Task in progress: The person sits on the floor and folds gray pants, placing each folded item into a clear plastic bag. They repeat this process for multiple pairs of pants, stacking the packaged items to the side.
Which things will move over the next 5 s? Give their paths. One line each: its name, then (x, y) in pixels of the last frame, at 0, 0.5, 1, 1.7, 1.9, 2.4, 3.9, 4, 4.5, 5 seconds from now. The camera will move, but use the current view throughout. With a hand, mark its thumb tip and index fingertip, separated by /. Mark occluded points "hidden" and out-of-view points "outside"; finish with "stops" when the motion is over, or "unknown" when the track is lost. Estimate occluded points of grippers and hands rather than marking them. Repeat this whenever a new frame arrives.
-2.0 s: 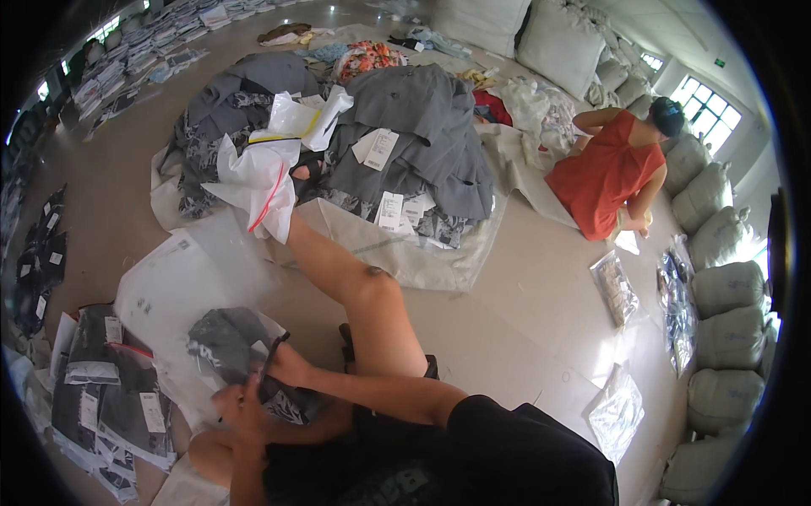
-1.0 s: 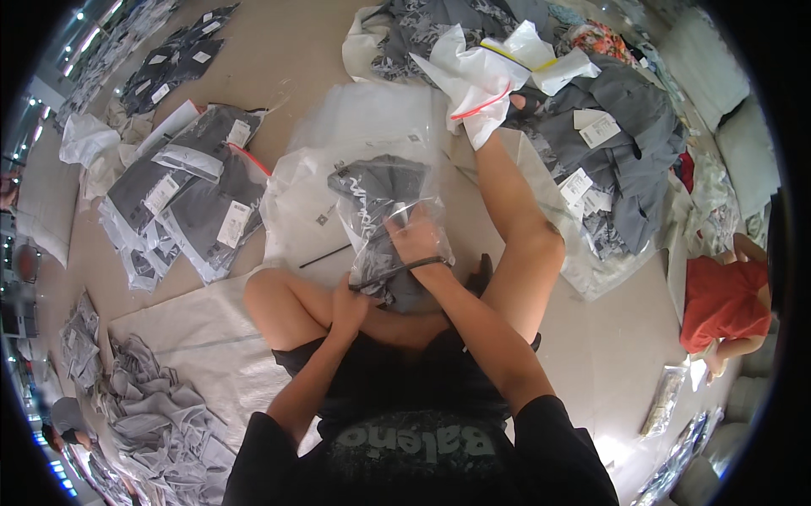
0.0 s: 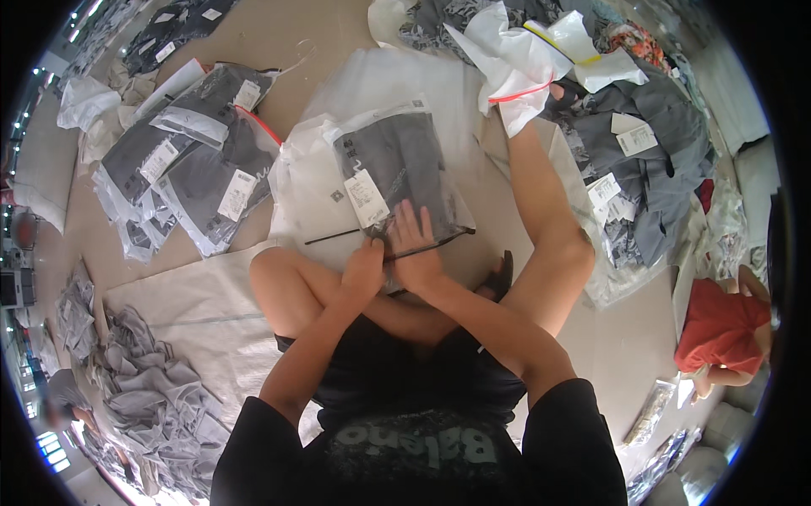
folded gray garment with tag: (397, 175) (390, 171) (394, 177) (363, 197) (382, 204) (373, 218) (129, 150) (121, 179) (146, 162) (146, 162)
clear plastic bag with black zipper: (397, 175) (390, 171) (394, 177) (360, 197) (379, 204) (370, 219) (129, 150) (121, 179) (146, 162) (146, 162)
white plastic bags with red and black zippers: (509, 66) (509, 66) (509, 66) (509, 66) (509, 66) (509, 66) (509, 66) (509, 66) (509, 66) (418, 77)
plain white plastic bag: hidden hidden hidden hidden hidden hidden hidden hidden (159, 296) (192, 306)
left hand: (378, 264)/(377, 253) (368, 249)/(369, 242) (361, 248)/(364, 244) (286, 238)/(283, 227) (351, 257)/(349, 237) (402, 276)/(404, 269) (114, 195)/(119, 188) (143, 219)/(139, 216) (274, 244)/(274, 241) (301, 246)/(301, 231)
right hand: (390, 250)/(397, 220) (389, 226)/(397, 194) (429, 257)/(431, 244) (434, 226)/(449, 246) (419, 242)/(429, 264) (433, 254)/(446, 274) (411, 247)/(406, 238) (436, 204)/(430, 195) (573, 77)/(570, 99) (402, 143)/(395, 127)

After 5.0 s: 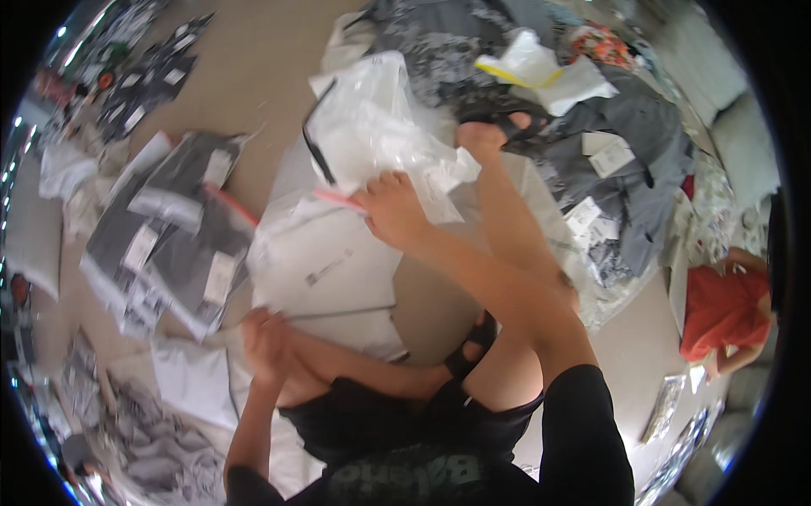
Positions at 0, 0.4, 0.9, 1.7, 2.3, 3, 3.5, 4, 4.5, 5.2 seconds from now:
white plastic bags with red and black zippers: (380, 137) (353, 227) (323, 208) (335, 264) (324, 277) stops
gray garment with patterned cuffs: (627, 139) (627, 139) (627, 139) (627, 139) (625, 122) (292, 289) (293, 274) (256, 333) (220, 348) (278, 228)
white plastic bag with black zipper: (579, 85) (579, 85) (579, 85) (579, 85) (579, 85) (394, 191) (438, 218) stops
left hand: (286, 327)/(284, 315) (313, 249)/(285, 231) (261, 224)/(260, 221) (318, 248)/(308, 229) (321, 250)/(320, 249) (387, 383)/(386, 365) (374, 332)/(363, 327) (162, 391)/(132, 381) unknown
right hand: (372, 211)/(362, 195) (358, 305)/(353, 289) (390, 247)/(388, 218) (490, 199)/(495, 176) (668, 101)/(661, 101) (332, 388)/(328, 385) (373, 298)/(347, 294) (259, 288)/(197, 220) (193, 477)/(161, 347) unknown

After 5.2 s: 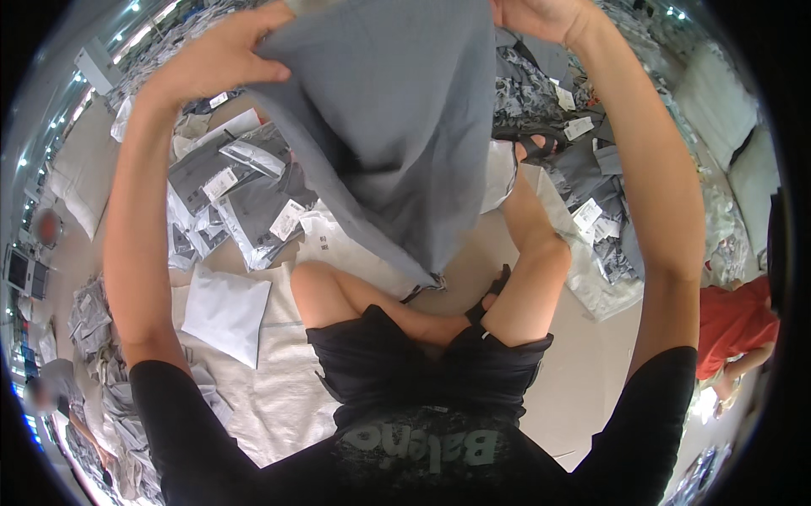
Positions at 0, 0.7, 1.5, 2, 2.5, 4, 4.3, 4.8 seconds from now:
gray garment with patterned cuffs: (387, 120) (391, 152) (390, 113) (388, 216) (386, 281) (445, 283) (424, 304) (416, 304)
left hand: (282, 71)/(299, 41) (276, 118)/(287, 106) (260, 77)/(272, 70) (297, 230)/(308, 220) (302, 291)/(309, 298) (371, 338)/(396, 329) (354, 353)/(379, 342) (349, 332)/(342, 306)
right hand: outside (462, 98)/(448, 74) (510, 41)/(499, 51) (469, 128)/(466, 130) (338, 313)/(331, 301) (469, 282)/(467, 225) (438, 305)/(425, 271) (447, 268)/(448, 263)

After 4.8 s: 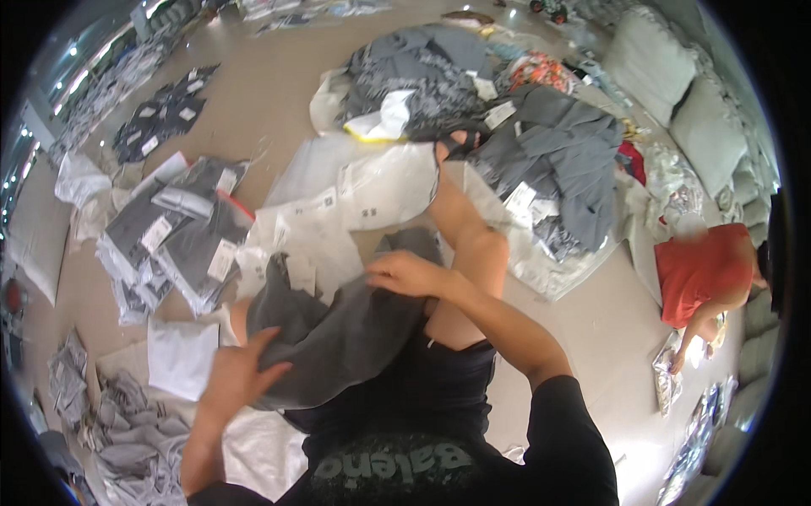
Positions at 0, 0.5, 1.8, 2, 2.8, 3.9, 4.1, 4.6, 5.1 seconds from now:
gray garment with patterned cuffs: (336, 329) (290, 158) (269, 154) (298, 162) (357, 218) (361, 224) (356, 223) (359, 213) (357, 212)
left hand: (286, 365)/(274, 341) (161, 141)/(151, 144) (242, 35)/(158, 23) (263, 34)/(191, 15) (355, 274)/(343, 277) (340, 282)/(336, 272) (329, 288)/(324, 278) (372, 222)/(370, 210) (375, 231)/(373, 215)
right hand: (372, 284)/(373, 279) (356, 58)/(365, 56) outside (419, 61)/(367, 62) (381, 228)/(405, 216) (391, 276)/(396, 265) (389, 264)/(402, 242) (383, 186)/(379, 178) (346, 147)/(353, 152)

